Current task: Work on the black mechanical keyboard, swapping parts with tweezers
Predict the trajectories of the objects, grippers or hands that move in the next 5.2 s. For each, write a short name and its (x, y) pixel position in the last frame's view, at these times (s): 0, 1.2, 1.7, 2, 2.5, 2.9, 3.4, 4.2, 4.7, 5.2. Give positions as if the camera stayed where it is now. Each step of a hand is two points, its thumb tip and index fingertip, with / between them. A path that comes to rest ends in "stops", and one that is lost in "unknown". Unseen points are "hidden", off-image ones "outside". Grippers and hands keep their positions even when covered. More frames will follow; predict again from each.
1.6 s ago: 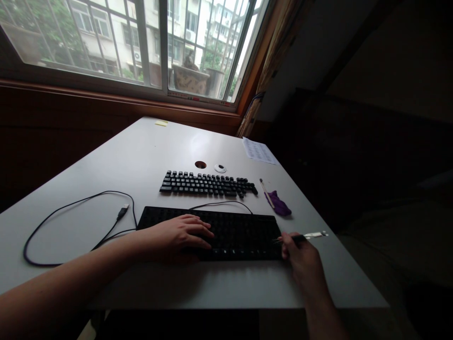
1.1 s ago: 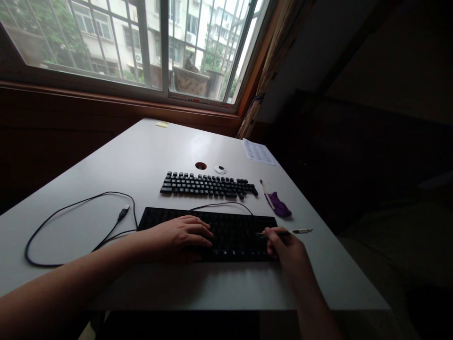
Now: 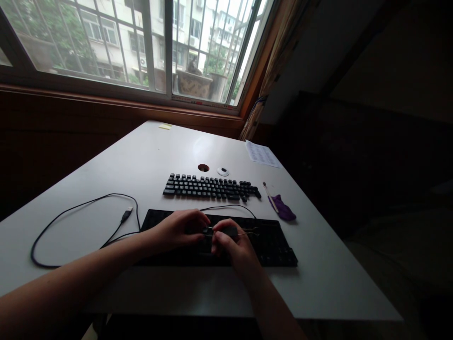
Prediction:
wire keycap puller with metal tweezer end: (232, 231) (240, 238) (241, 250) (228, 252) (233, 251) (270, 201) (267, 204) (264, 209) stops
black keycap: (207, 230) (201, 218) (206, 224) (207, 230) (215, 232) (256, 199) (252, 201) stops
left hand: (203, 239)/(209, 226) (201, 220)/(201, 217) (202, 223)/(206, 222) (205, 229)/(209, 230) (206, 229)/(214, 231) (208, 235)/(213, 239) (207, 238)/(214, 241) stops
right hand: (217, 232)/(215, 230) (232, 226)/(225, 240) (228, 235)/(220, 228) (215, 240)/(211, 226) (223, 237)/(218, 228) (257, 202)/(255, 201) (255, 203)/(251, 202) (259, 207)/(251, 202) stops

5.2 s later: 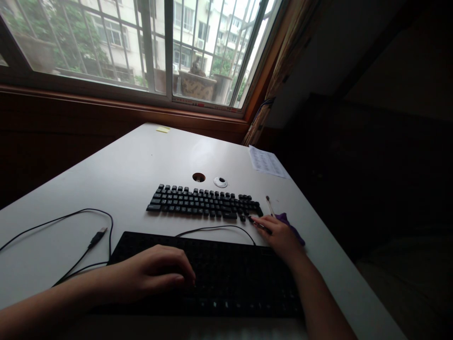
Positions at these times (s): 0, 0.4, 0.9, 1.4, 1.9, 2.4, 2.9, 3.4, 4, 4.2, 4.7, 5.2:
wire keycap puller with metal tweezer end: (265, 229) (269, 228) (306, 247) (316, 290) (309, 285) (311, 280) (220, 251) (217, 261) (213, 263) (212, 263) (217, 255) (215, 258)
black keycap: hidden hidden hidden hidden hidden (273, 278) (190, 259) (187, 259) (186, 261) stops
left hand: (185, 282)/(194, 284) (185, 281)/(194, 283) (184, 297)/(196, 296) (184, 297)/(196, 296) (183, 297)/(196, 298) (185, 294)/(197, 294) (187, 269)/(193, 254) (185, 266)/(190, 259) (186, 268)/(186, 257) (189, 270)/(188, 262) (184, 264)/(193, 254) (185, 264)/(190, 256)
right hand: (260, 227)/(250, 218) (260, 224)/(253, 215) (313, 238)/(297, 244) (293, 291)/(297, 295) (288, 285)/(290, 294) (283, 274)/(285, 285) (204, 256)/(203, 251) (197, 266)/(204, 261) (194, 270)/(201, 264) (194, 270)/(201, 265) (201, 258)/(206, 255) (198, 264)/(204, 260)

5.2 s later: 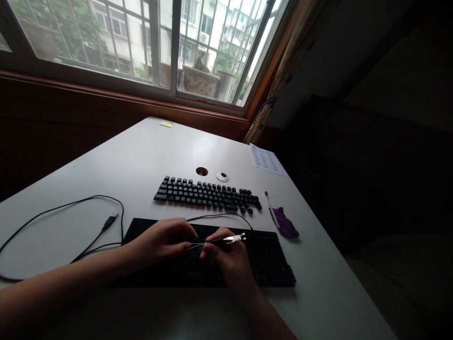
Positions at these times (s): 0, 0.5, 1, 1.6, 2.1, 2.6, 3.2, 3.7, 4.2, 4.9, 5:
wire keycap puller with metal tweezer end: (219, 241) (220, 242) (242, 249) hidden hidden hidden hidden hidden (270, 228) (267, 224) (266, 224)
black keycap: (191, 245) (193, 241) (191, 238) (193, 247) (193, 250) (204, 247) (260, 215) (258, 218) (258, 218) stops
left hand: (192, 246)/(195, 240) (190, 242)/(194, 235) (188, 245)/(195, 234) (188, 252)/(199, 231) (189, 253)/(196, 240) (191, 249)/(198, 243) (192, 254)/(198, 254) (191, 256)/(198, 255) (191, 256)/(198, 256) stops
right hand: (204, 245)/(209, 243) (206, 245)/(210, 243) (229, 242)/(220, 243) (201, 253)/(192, 242) (198, 256)/(193, 245) (207, 252)/(207, 240) (259, 218)/(259, 215) (264, 219)/(261, 214) (265, 225)/(258, 218) (264, 223)/(257, 212) (265, 224)/(257, 213)

